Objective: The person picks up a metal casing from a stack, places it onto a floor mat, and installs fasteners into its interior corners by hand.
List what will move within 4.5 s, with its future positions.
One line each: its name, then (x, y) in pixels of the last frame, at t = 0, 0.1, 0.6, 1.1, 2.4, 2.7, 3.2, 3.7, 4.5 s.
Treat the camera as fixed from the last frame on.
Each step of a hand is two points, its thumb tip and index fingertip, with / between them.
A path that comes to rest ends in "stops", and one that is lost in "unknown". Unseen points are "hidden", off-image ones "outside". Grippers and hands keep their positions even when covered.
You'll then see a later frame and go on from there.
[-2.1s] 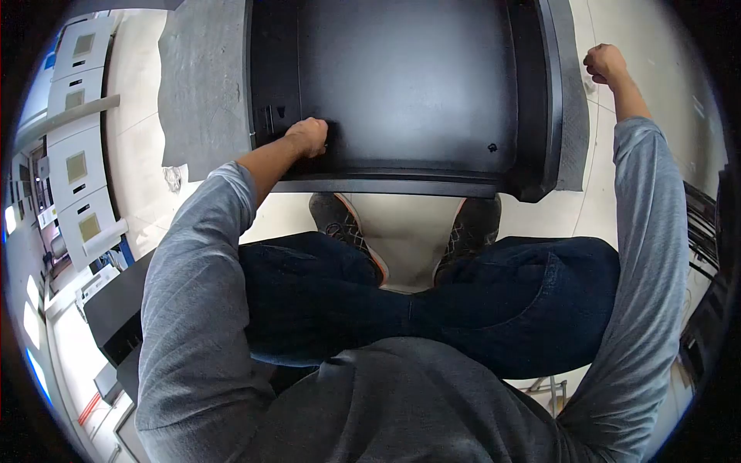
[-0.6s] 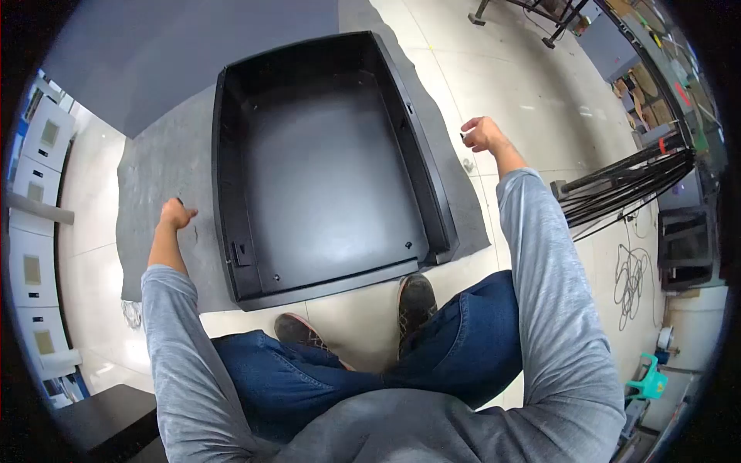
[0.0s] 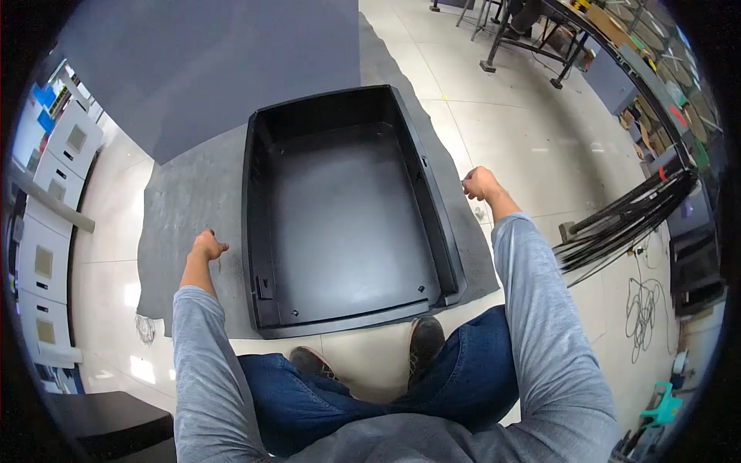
left hand: (227, 247)/(210, 233) (227, 249)/(210, 236) (227, 249)/(212, 238) (228, 249)/(213, 238) (230, 249)/(219, 243) (228, 248)/(223, 244) stops
right hand: (460, 182)/(465, 189) (461, 178)/(464, 185) (467, 172)/(470, 177) (462, 173)/(456, 172) (454, 173)/(462, 174) (454, 172)/(455, 172) (455, 172)/(455, 168) stops

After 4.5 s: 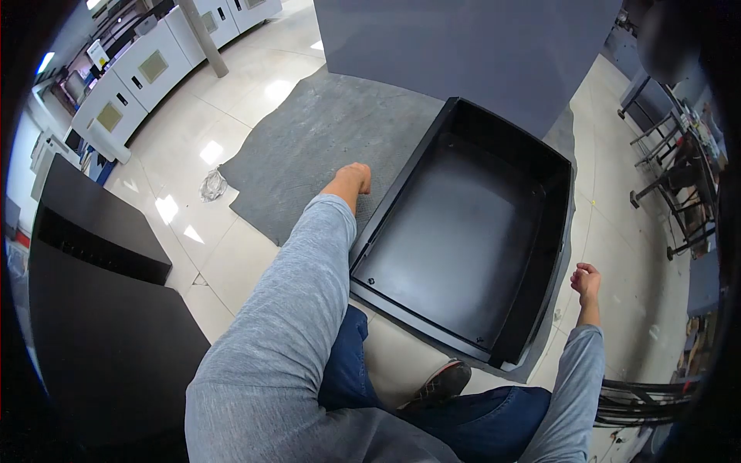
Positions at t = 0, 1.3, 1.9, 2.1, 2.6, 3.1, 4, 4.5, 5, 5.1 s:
left hand: (366, 192)/(361, 181) (364, 190)/(361, 182) (363, 191)/(361, 182) (363, 191)/(362, 183) (362, 189)/(362, 182) (459, 159)/(459, 148) (480, 184)/(481, 181) (385, 149)/(371, 150) (413, 186)/(410, 152) (411, 180)/(411, 152)
right hand: (579, 271)/(578, 265) (575, 266)/(575, 267) (575, 267)/(575, 268) (574, 269)/(574, 270) (574, 266)/(574, 263) (566, 218)/(566, 214) (497, 198)/(502, 187) (484, 212)/(484, 205) (377, 275)/(375, 266) (370, 278)/(369, 271)

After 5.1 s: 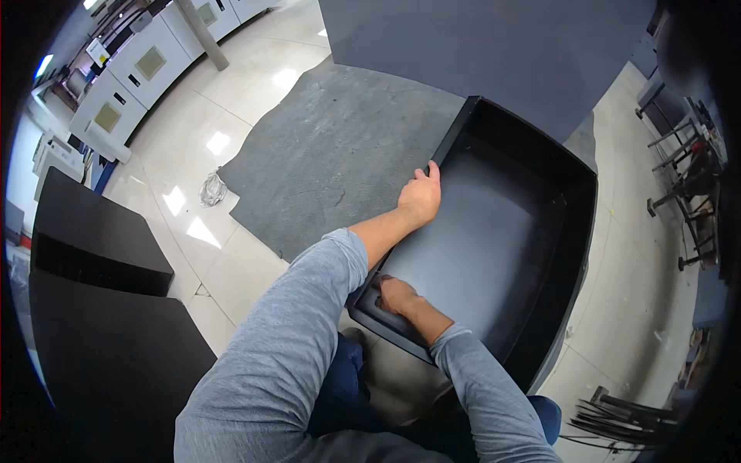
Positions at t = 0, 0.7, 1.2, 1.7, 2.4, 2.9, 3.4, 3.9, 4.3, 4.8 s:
black metal casing: (486, 240) (484, 236) (484, 235) (483, 234) (482, 234) (481, 234) (489, 239) (472, 260) stops
right hand: (379, 300)/(379, 291) (374, 301)/(379, 302) (373, 301)/(378, 302) (379, 298)/(380, 301) (375, 301)/(380, 304) (378, 300)/(381, 303) (378, 306)/(381, 305) (381, 299)/(384, 300) (384, 297)/(386, 291) (388, 300)/(390, 303)

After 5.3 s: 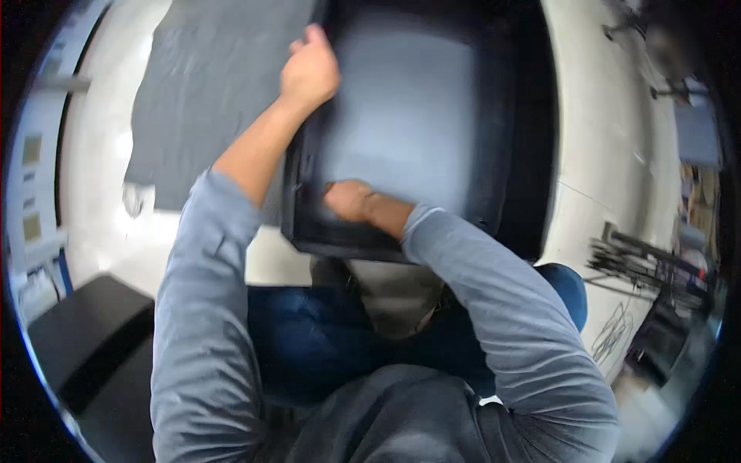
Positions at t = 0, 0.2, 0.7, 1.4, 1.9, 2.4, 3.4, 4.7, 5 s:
black metal casing: (411, 122) (441, 114) (449, 108) (447, 105) (446, 106) (418, 132) (410, 126) (422, 126) (422, 116)
left hand: (328, 65)/(307, 36) (331, 65)/(311, 26) (335, 66)/(314, 22) (333, 66)/(311, 22) (333, 66)/(311, 22) (325, 63)/(305, 30) stops
right hand: (332, 211)/(336, 208) (328, 207)/(332, 206) (328, 211)/(334, 210) (318, 213)/(322, 209) (320, 207)/(324, 203) (360, 162)/(367, 165) (309, 16)/outside (471, 207)/(477, 208) (477, 217)/(481, 218)

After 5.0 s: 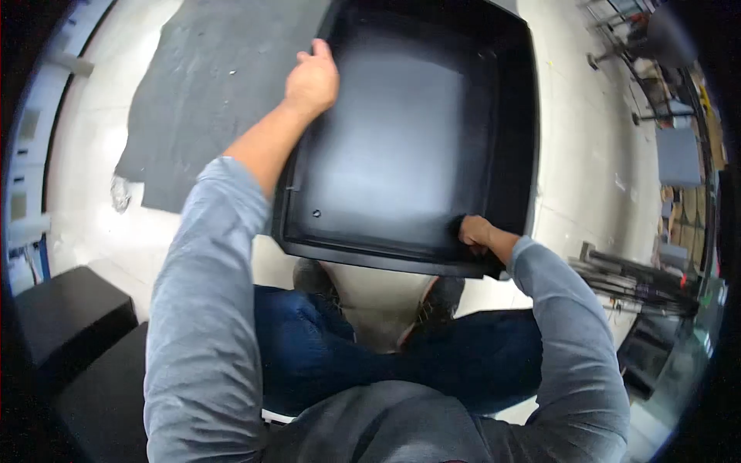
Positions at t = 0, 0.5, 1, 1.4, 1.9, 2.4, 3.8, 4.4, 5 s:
black metal casing: (413, 137) (403, 121) stops

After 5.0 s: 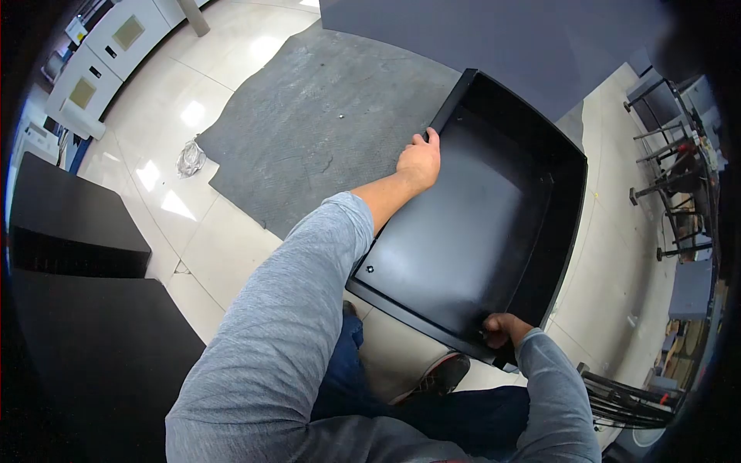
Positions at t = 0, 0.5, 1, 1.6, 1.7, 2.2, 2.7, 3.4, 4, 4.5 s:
black metal casing: (475, 219) (475, 219) (475, 219) (475, 218) (475, 219) (466, 243) (464, 245) (494, 232) stops
small metal fastener: (483, 332) (483, 333) hidden hidden hidden hidden hidden hidden (527, 242) (526, 230)
right hand: (489, 320)/(488, 323) (490, 324)/(486, 325) (486, 324)/(482, 327) (476, 330)/(477, 329) (477, 329)/(478, 328) (483, 325)/(488, 322) (508, 284)/(516, 285) (517, 245)/(517, 242) (532, 241)/(533, 234) (518, 223)/(522, 220)

